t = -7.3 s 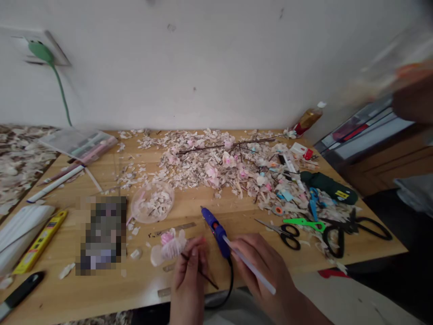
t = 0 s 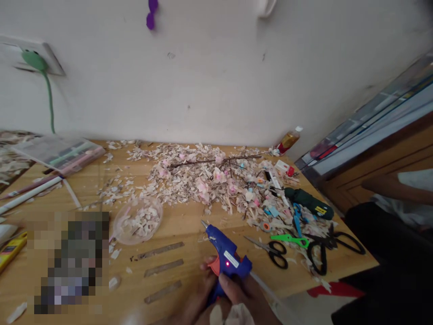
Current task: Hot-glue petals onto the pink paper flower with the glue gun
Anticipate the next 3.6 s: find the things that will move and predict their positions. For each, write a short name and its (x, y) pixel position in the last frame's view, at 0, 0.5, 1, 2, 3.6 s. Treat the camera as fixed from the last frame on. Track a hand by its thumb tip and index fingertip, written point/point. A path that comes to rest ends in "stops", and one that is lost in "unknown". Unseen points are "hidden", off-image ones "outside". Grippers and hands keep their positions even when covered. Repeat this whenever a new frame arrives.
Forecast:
pink and white paper flower on a twig: hidden (153, 244) (168, 256) (201, 283) (201, 279)
blue hot glue gun: hidden (248, 270) (241, 309) outside outside

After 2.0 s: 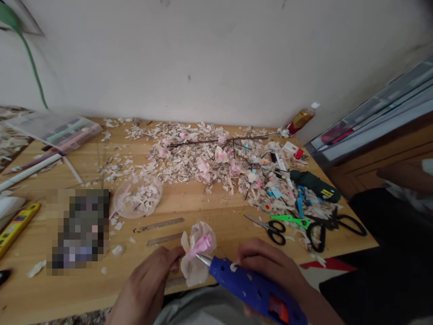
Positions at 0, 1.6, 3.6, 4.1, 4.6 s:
blue hot glue gun: (254, 288) (248, 287) (203, 225) stops
small white petal: hidden hidden hidden (120, 196) (122, 258)
right hand: (244, 303)/(237, 273) (239, 286)/(242, 282) (142, 202)/(139, 205) (117, 191)/(112, 191) (118, 266)/(133, 243)

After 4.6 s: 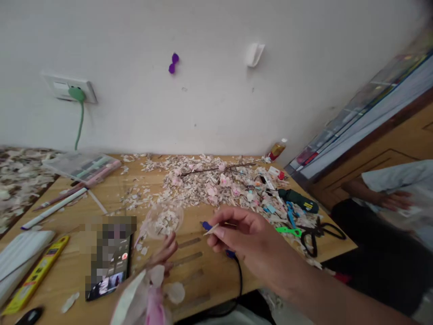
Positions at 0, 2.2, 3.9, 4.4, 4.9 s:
pink and white paper flower on a twig: hidden (230, 323) (236, 290) (228, 292) (229, 298)
small white petal: (211, 230) (260, 306) (246, 278) (246, 277) (245, 286)
right hand: (214, 230)/(211, 225) (265, 306)/(258, 304) (253, 286)/(247, 287) (251, 280)/(250, 290) (251, 286)/(251, 295)

